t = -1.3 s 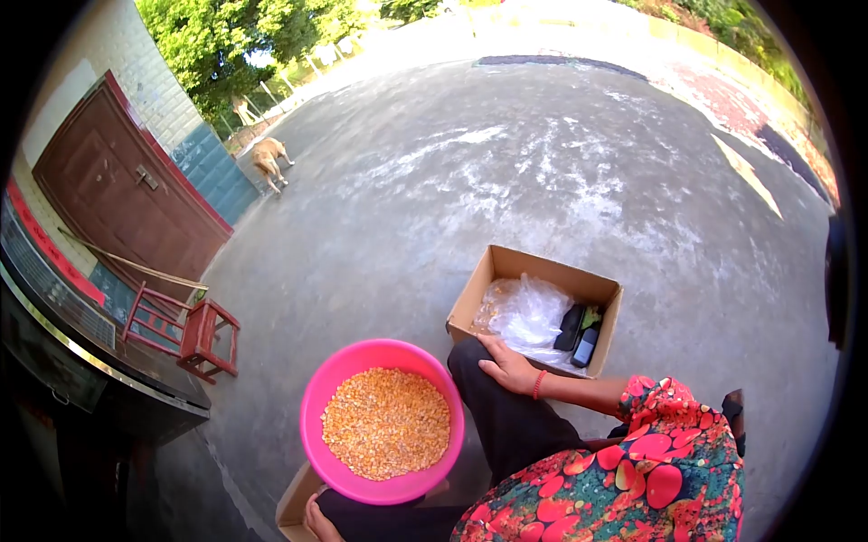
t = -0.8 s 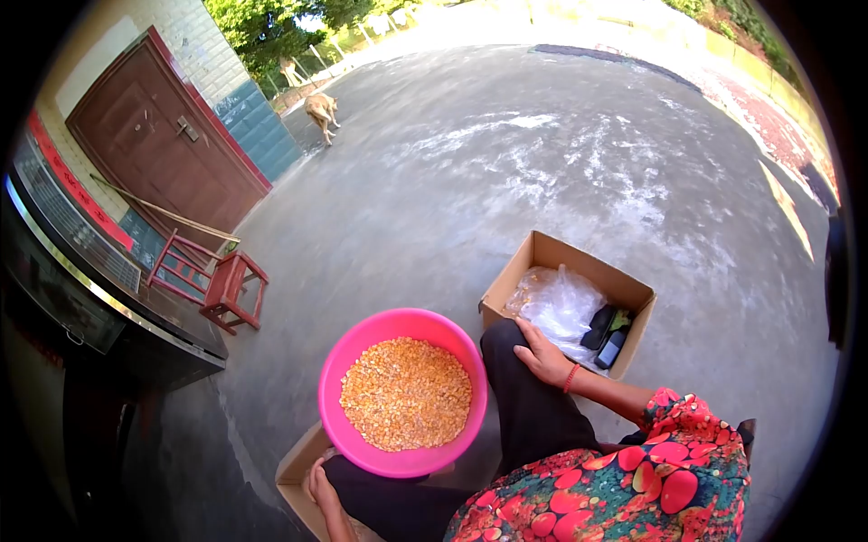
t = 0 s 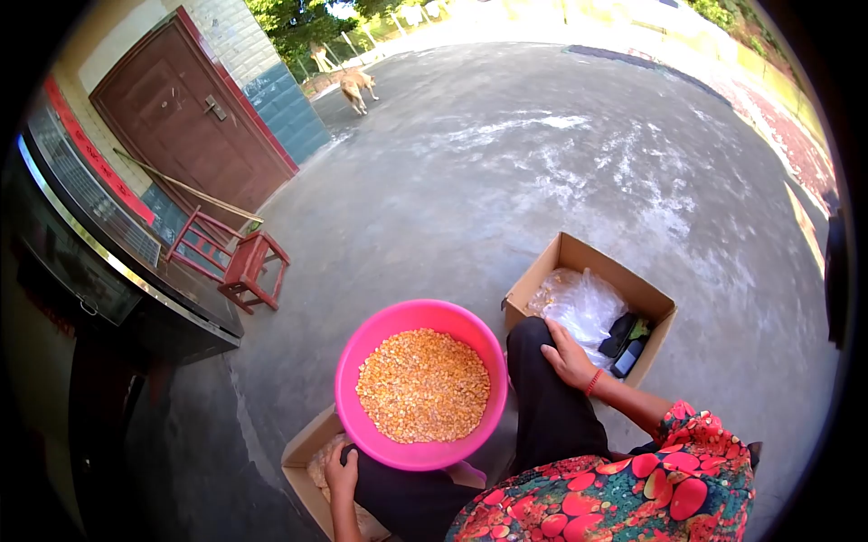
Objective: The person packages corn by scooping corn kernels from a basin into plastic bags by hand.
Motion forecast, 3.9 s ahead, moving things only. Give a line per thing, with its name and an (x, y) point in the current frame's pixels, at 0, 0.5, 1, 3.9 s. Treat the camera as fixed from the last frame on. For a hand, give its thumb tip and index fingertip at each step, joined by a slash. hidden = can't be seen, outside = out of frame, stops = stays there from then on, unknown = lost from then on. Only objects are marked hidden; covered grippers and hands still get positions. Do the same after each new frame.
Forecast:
open cardboard box with plastic bags and dark items: (591, 312) (591, 312) (593, 311) (631, 340)
left hand: (352, 453)/(343, 446) (345, 456)/(341, 448) (355, 456)/(343, 447) (280, 501)/(282, 486)
right hand: (545, 349)/(550, 320) (559, 341)/(555, 323) (607, 393)/(612, 381) (530, 343)/(523, 331)

